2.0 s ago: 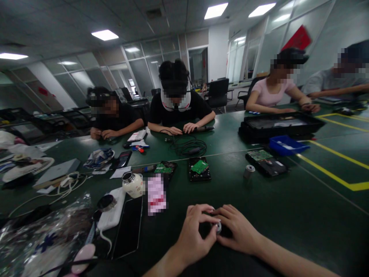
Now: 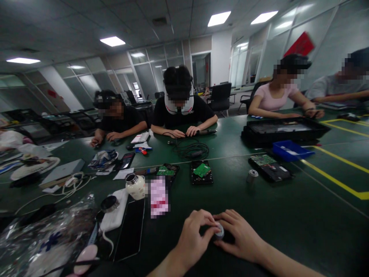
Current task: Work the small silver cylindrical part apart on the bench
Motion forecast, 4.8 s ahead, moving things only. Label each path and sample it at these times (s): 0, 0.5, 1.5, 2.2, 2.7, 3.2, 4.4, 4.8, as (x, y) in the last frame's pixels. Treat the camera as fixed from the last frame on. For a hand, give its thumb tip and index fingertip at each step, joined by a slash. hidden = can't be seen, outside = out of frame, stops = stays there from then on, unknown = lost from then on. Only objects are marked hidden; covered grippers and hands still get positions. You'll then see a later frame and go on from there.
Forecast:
left hand: (218, 229)/(215, 224) (218, 230)/(218, 227) (219, 230)/(216, 221) (215, 222)/(213, 217) (204, 211)/(202, 207) (220, 231)/(216, 224) (202, 213)/(201, 207) (220, 230)/(217, 227)

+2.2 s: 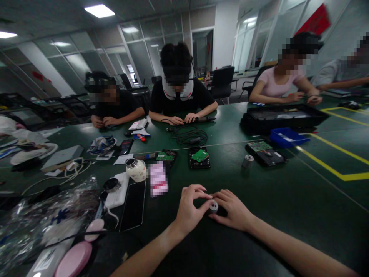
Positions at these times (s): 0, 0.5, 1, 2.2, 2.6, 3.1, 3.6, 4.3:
left hand: (210, 199)/(209, 195) (201, 191)/(199, 187) (214, 206)/(211, 201) (199, 193)/(198, 187) (214, 206)/(212, 203) (213, 206)/(211, 200) (198, 189)/(196, 186) (211, 200)/(210, 197)

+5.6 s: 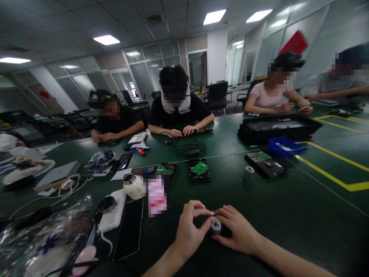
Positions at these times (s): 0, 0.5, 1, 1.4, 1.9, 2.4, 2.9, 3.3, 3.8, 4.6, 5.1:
left hand: (210, 217)/(211, 213) (201, 212)/(201, 204) (215, 227)/(218, 222) (213, 225)/(216, 220) (215, 226)/(213, 215) (215, 224)/(215, 221) (201, 212)/(201, 205) (204, 211)/(202, 200) (215, 223)/(217, 220) (213, 221)/(214, 217) (202, 215)/(200, 202)

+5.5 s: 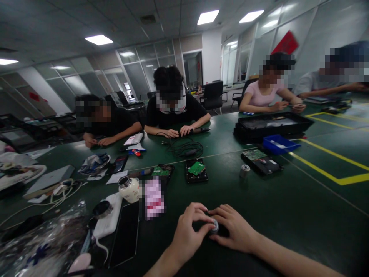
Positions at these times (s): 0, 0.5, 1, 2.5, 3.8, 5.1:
left hand: (212, 223)/(211, 218) (211, 228)/(211, 212) (199, 207)/(199, 204) (211, 224)/(211, 220) (213, 228)/(211, 217) (213, 223)/(212, 219)

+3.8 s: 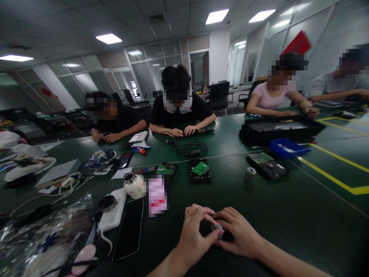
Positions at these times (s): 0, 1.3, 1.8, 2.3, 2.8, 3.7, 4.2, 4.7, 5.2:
left hand: (217, 229)/(215, 219) (217, 225)/(216, 221) (213, 228)/(220, 228) (214, 232)/(220, 221) (207, 212)/(204, 207) (218, 228)/(211, 222) (218, 232)/(220, 230) (220, 228)/(212, 219) (220, 230)/(214, 217)

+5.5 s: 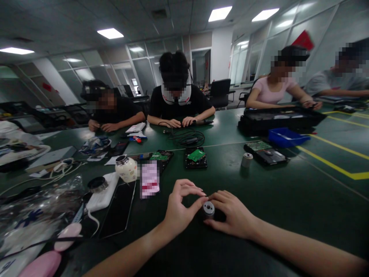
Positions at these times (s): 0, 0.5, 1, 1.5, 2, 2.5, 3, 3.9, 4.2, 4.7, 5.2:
left hand: (204, 196)/(202, 193) (199, 194)/(196, 188) (211, 209)/(208, 209) (209, 208)/(208, 205) (207, 205)/(205, 200) (209, 204)/(212, 206) (209, 206)/(211, 207) (209, 205)/(211, 205) (208, 205)/(211, 207) (220, 231)/(211, 190) (216, 225)/(216, 201)
right hand: (207, 223)/(206, 209) (207, 223)/(206, 209) (208, 222)/(206, 211) (207, 223)/(206, 211) (208, 221)/(207, 211) (208, 221)/(207, 211) (208, 221)/(207, 211) (209, 220)/(208, 210) (209, 220)/(208, 211) (213, 219)/(206, 201) (209, 204)/(207, 204)

